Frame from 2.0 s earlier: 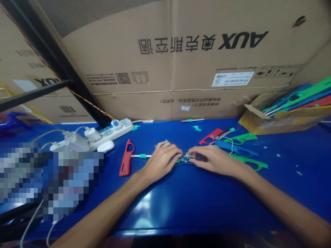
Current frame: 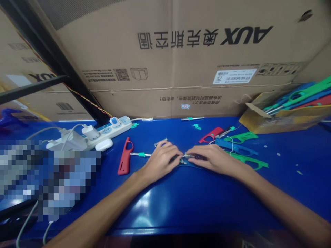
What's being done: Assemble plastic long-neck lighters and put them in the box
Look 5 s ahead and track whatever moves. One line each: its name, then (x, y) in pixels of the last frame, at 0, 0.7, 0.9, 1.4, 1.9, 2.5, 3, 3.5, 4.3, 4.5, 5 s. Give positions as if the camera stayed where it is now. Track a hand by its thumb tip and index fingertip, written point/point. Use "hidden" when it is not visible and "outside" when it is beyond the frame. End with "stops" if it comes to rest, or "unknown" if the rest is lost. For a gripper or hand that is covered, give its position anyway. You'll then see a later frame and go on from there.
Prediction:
blue long-neck lighter body: (184, 161) (183, 161) (183, 161) (183, 161) (183, 162) (183, 158) (183, 156) stops
left hand: (183, 157)/(183, 158) (183, 158)/(183, 158) (182, 158)/(184, 159) (181, 156)/(183, 155) (182, 156)/(183, 157) (180, 168)/(180, 156) (180, 164)/(177, 154) (180, 162)/(175, 153) stops
right hand: (190, 161)/(185, 156) (190, 161)/(183, 156) (190, 161)/(183, 157) (191, 160)/(185, 154) (190, 160)/(184, 156) (192, 158)/(190, 155) (193, 155)/(189, 153) stops

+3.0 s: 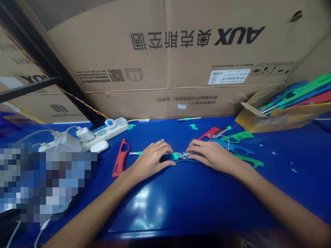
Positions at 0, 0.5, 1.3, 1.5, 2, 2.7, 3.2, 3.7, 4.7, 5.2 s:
left hand: (176, 165)/(173, 155) (176, 163)/(172, 153) (176, 162)/(172, 153) (176, 162)/(172, 153) (176, 162)/(172, 153) (174, 159)/(171, 152) stops
right hand: (189, 156)/(186, 154) (188, 155)/(184, 153) (188, 155)/(183, 153) (188, 155)/(183, 153) (189, 155)/(183, 153) (193, 154)/(190, 153) (196, 151)/(191, 152) (190, 150)/(187, 148) (189, 150)/(184, 146) (233, 148)/(238, 147)

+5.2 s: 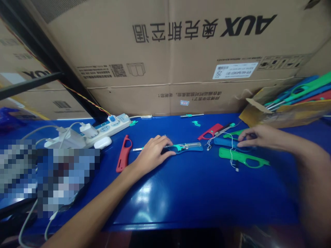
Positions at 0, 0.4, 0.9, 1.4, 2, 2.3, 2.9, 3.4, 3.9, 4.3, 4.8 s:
blue lighter cover shell: (233, 143) (234, 142) (266, 104) (188, 144) (183, 143) (185, 145) (184, 145) (187, 132) (186, 134) (184, 137) (183, 145)
left hand: (176, 153)/(172, 147) (176, 153)/(172, 145) (176, 153)/(174, 142) (179, 151)/(180, 134) (169, 143)/(177, 135) (170, 146)/(173, 139) (168, 147)/(168, 143) (173, 152)/(173, 147) (172, 152)/(174, 148) (170, 150)/(168, 143) (168, 149)/(168, 144)
right hand: (236, 145)/(241, 144) (240, 142)/(246, 141) (271, 107)/(267, 101) (203, 144)/(192, 145) (198, 139)/(193, 137) (196, 149)/(192, 139) (194, 147)/(190, 140) (199, 138)/(197, 131) (199, 139)/(196, 132) (198, 142)/(195, 134) (192, 148)/(190, 141)

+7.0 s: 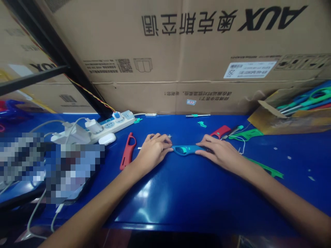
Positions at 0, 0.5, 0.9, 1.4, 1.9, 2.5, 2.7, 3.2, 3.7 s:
blue long-neck lighter body: (184, 150) (186, 146) (186, 147) (187, 147) (187, 147) (188, 137) (189, 138) (187, 144) (187, 148)
blue lighter cover shell: (189, 149) (191, 145) (191, 146) (193, 146) (193, 146) (198, 137) (198, 137) (195, 144) (194, 148)
left hand: (174, 149)/(173, 151) (177, 149)/(178, 143) (178, 151)/(179, 144) (178, 150)/(180, 141) (180, 149)/(181, 143) (166, 141)/(164, 126) (164, 139)/(165, 135) (174, 147)/(175, 142) (175, 148)/(177, 145)
right hand: (197, 152)/(196, 146) (200, 148)/(199, 143) (198, 148)/(199, 144) (197, 152)/(200, 147) (198, 154)/(199, 146) (210, 143)/(204, 136) (213, 143)/(206, 136) (205, 150)/(199, 143) (203, 154)/(196, 146)

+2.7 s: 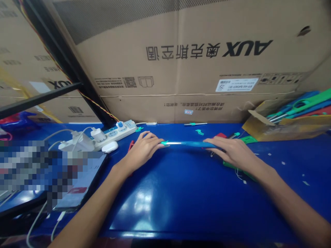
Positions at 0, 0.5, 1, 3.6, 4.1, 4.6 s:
blue long-neck lighter body: (187, 145) (185, 151) (185, 154) (185, 164) stops
blue lighter cover shell: (195, 144) (192, 151) (191, 154) (194, 166) stops
left hand: (164, 146)/(165, 142) (174, 154)/(174, 148) (174, 154)/(176, 152) (185, 169)/(186, 159) stops
right hand: (209, 149)/(203, 143) (202, 156)/(197, 150) (200, 160)/(194, 152) (274, 150)/(279, 152) unknown

